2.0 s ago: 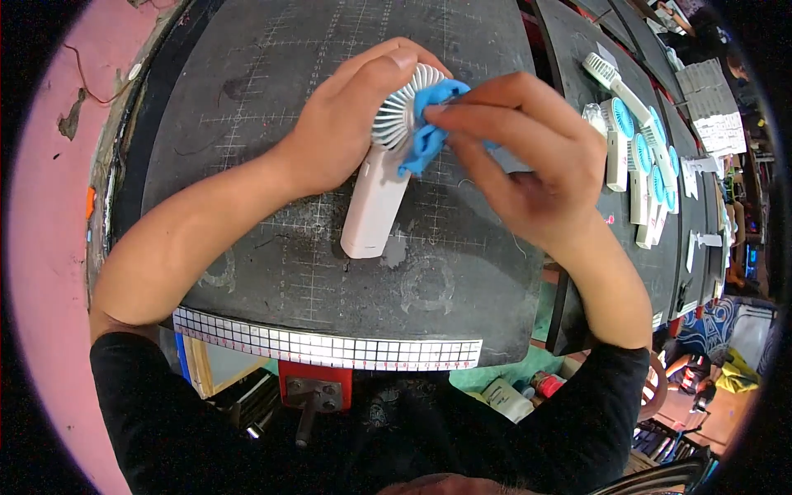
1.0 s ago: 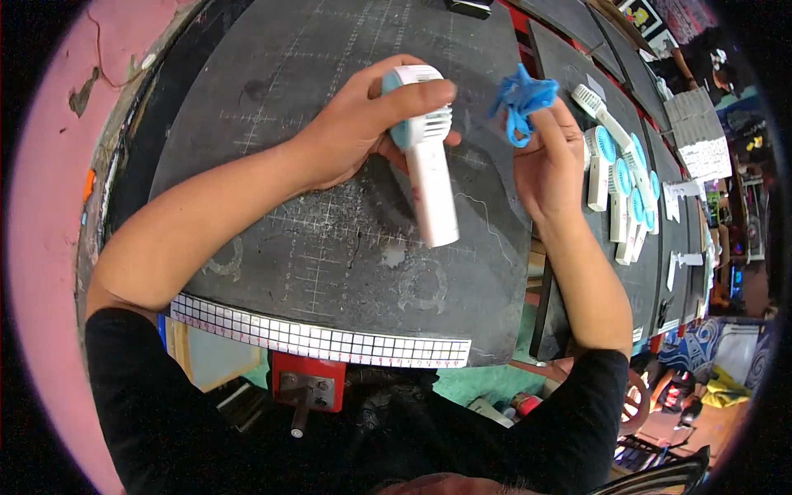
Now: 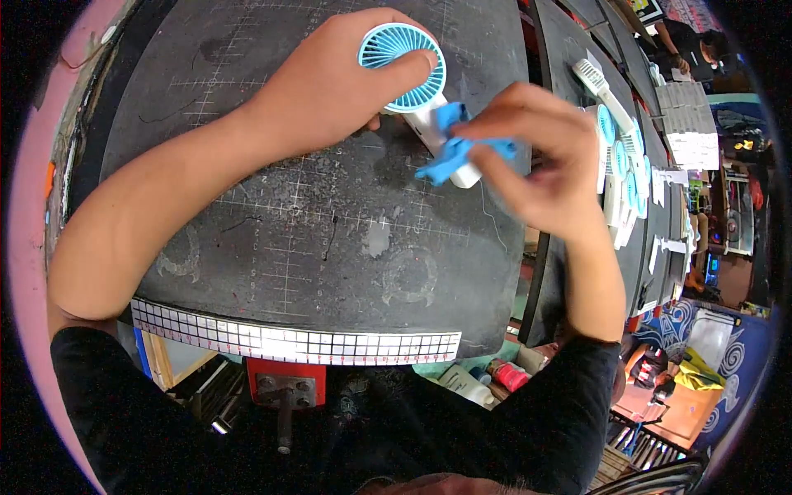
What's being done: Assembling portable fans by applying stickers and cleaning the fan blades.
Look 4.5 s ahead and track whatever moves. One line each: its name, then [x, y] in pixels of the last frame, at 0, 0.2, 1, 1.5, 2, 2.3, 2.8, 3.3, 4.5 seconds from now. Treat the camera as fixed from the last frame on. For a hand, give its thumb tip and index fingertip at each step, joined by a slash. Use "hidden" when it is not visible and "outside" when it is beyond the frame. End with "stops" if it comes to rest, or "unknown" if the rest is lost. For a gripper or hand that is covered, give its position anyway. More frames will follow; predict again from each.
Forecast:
white handheld fan with blue grille: [420, 106] [416, 106] [409, 104] [407, 104] [414, 108] [414, 105] [417, 106] [374, 59] [631, 226]
blue cleaning cloth: [458, 147] [460, 152] [466, 137] [433, 131] [465, 92] [464, 87] [485, 166] [492, 79] [471, 92]
left hand: [432, 64]/[429, 58] [430, 63]/[424, 54] [425, 62]/[422, 58] [425, 61]/[421, 57] [430, 65]/[428, 58] [427, 62]/[425, 56] [429, 63]/[428, 54] [381, 23]/outside [433, 182]/[460, 115]
right hand: [487, 142]/[476, 134] [482, 146]/[469, 136] [480, 148]/[469, 131] [459, 129]/[452, 108] [455, 104]/[458, 92] [453, 103]/[459, 89] [487, 188]/[489, 169] [499, 81]/[496, 65] [622, 233]/[628, 246]

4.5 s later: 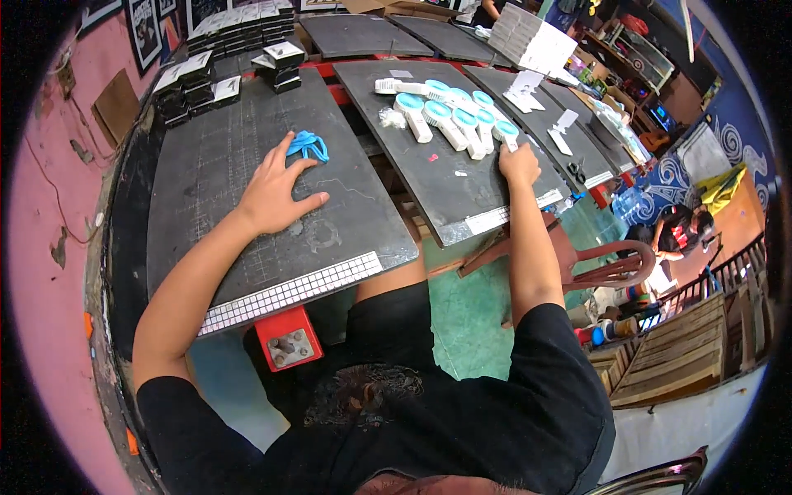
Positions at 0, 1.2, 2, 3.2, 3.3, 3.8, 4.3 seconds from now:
left hand: [318, 199]/[312, 162] [318, 360]/[333, 349] [331, 366]/[312, 365] [338, 368]/[321, 363] [360, 342]/[345, 337] [526, 246]/[515, 237] [493, 269]/[484, 270]
right hand: [502, 148]/[520, 152] [509, 131]/[520, 125] [536, 233]/[551, 231] [503, 227]/[519, 245] [501, 225]/[514, 244] [563, 206]/[561, 208] [622, 286]/[622, 288]

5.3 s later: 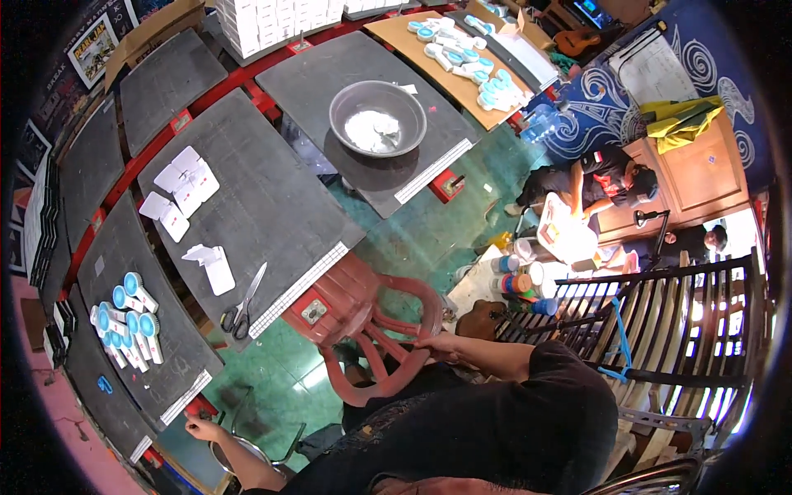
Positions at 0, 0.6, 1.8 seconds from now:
left hand: [182, 409]/[193, 416] [248, 405]/[237, 410] [462, 164]/[455, 163]
right hand: [414, 338]/[415, 348] [425, 322]/[445, 324] [512, 97]/[517, 81]

